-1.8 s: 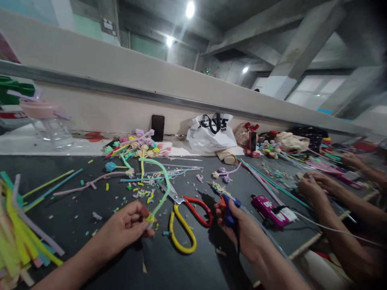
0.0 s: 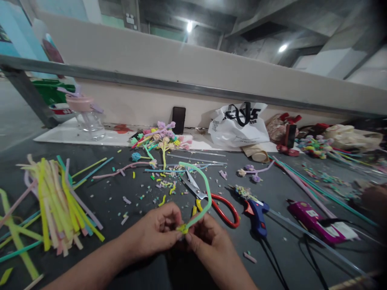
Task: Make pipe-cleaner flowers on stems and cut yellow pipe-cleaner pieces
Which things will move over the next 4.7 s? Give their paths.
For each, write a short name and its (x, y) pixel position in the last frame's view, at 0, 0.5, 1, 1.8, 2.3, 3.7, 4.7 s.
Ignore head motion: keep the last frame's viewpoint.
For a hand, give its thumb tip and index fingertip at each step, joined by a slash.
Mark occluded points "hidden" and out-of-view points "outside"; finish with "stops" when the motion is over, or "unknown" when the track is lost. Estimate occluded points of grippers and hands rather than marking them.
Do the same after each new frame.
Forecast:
pipe-cleaner flower with green stem: (209, 205) (211, 207) (219, 215) (215, 216) (217, 219) (218, 219) (203, 189)
left hand: (187, 235)/(180, 227) (186, 237)/(180, 230) (181, 235)/(182, 236) (179, 235)/(181, 238) (179, 233)/(181, 239) (179, 238)/(182, 233) (177, 220)/(177, 215)
right hand: (186, 235)/(188, 231) (185, 235)/(188, 232) (186, 231)/(188, 230) (186, 232)/(184, 226) (186, 235)/(184, 226) (187, 231)/(190, 227) (208, 216)/(207, 234)

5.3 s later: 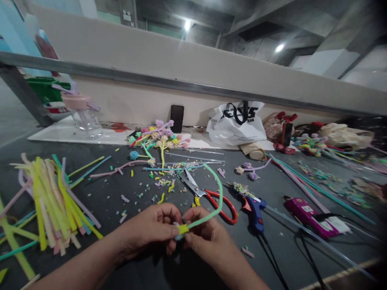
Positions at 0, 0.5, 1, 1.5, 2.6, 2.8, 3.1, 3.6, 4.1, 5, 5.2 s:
pipe-cleaner flower with green stem: (219, 209) (220, 218) (218, 223) (215, 225) (216, 186) (221, 174) (247, 180) (253, 194) (219, 196) (208, 198) (209, 198)
left hand: (182, 232)/(181, 227) (183, 236)/(181, 231) (179, 242)/(181, 234) (180, 241)/(181, 234) (173, 211)/(177, 209) (171, 206)/(173, 202) (192, 186)/(191, 179) (217, 164)/(217, 164) (204, 163)/(202, 164) (207, 169)/(210, 161) (207, 167)/(205, 163)
right hand: (182, 235)/(186, 224) (182, 239)/(185, 232) (188, 242)/(184, 235) (188, 245)/(184, 233) (223, 191)/(217, 187) (209, 179)/(207, 173) (213, 174)/(219, 174) (219, 178)/(221, 177) (205, 183)/(208, 169) (206, 175)/(202, 174) (211, 173)/(206, 173)

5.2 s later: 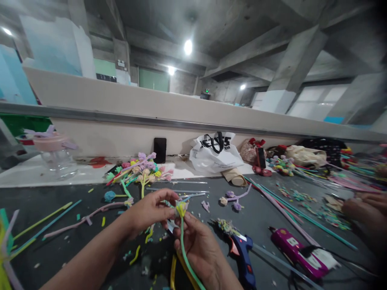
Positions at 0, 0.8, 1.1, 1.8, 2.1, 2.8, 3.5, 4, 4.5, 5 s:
pipe-cleaner flower with green stem: (183, 250) (182, 251) (183, 252) (175, 255) (173, 256) (172, 256) (169, 267) (168, 270) (164, 268) (167, 270)
left hand: (179, 211)/(179, 204) (181, 214)/(178, 217) (179, 214)/(177, 217) (180, 215)/(177, 215) (179, 214)/(178, 216) (179, 214)/(177, 219) (178, 215)/(176, 218) (176, 216)/(172, 221) stops

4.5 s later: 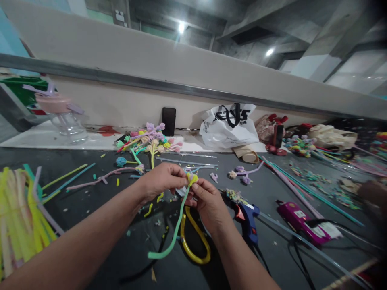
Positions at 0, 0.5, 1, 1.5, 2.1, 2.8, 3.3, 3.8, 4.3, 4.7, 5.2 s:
pipe-cleaner flower with green stem: (178, 224) (181, 225) (179, 217) (178, 213) (182, 213) (182, 214) (182, 220) (184, 218) (188, 216) (186, 213) (191, 217)

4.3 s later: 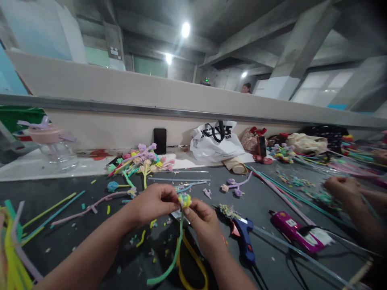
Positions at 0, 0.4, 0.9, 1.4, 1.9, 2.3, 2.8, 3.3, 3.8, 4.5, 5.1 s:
pipe-cleaner flower with green stem: (180, 239) (177, 236) (183, 240) (188, 243) (192, 246) (192, 251) (192, 254) (192, 256) (191, 259) (182, 254) (187, 266)
left hand: (180, 207)/(178, 207) (181, 208)/(176, 206) (178, 207)/(176, 206) (179, 202)/(180, 206) (177, 205)/(180, 209) (178, 207)/(180, 207) (180, 205)/(178, 212) (180, 207)/(180, 210) (181, 206)/(181, 212) (173, 213)/(175, 217) (173, 218)/(165, 225)
right hand: (185, 210)/(183, 210) (183, 212)/(180, 213) (184, 208)/(184, 210) (187, 207)/(187, 214) (187, 207)/(187, 212) (188, 209)/(187, 216) (187, 210)/(187, 218) (188, 212)/(185, 214) (186, 213)/(183, 216) (179, 223)/(172, 225) (173, 226)/(168, 231)

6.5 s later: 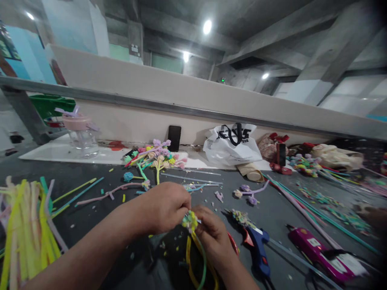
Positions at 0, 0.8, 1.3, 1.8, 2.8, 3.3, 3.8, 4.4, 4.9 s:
pipe-cleaner flower with green stem: (203, 252) (208, 260) (209, 259) (210, 258) (216, 265) (209, 272) (194, 230) (196, 230) (198, 236)
left hand: (187, 208)/(188, 216) (187, 205)/(187, 214) (190, 209)/(186, 218) (190, 203)/(189, 210) (196, 214)/(197, 222) (191, 211)/(188, 218) (189, 201)/(189, 208) (192, 203)/(191, 208) (197, 210)/(195, 210)
right hand: (193, 226)/(185, 225) (199, 217)/(191, 218) (203, 215)/(195, 216) (200, 213)/(195, 212) (200, 215)/(193, 217) (186, 227)/(180, 226) (188, 224)/(183, 225) (189, 220)/(185, 213) (197, 210)/(195, 202)

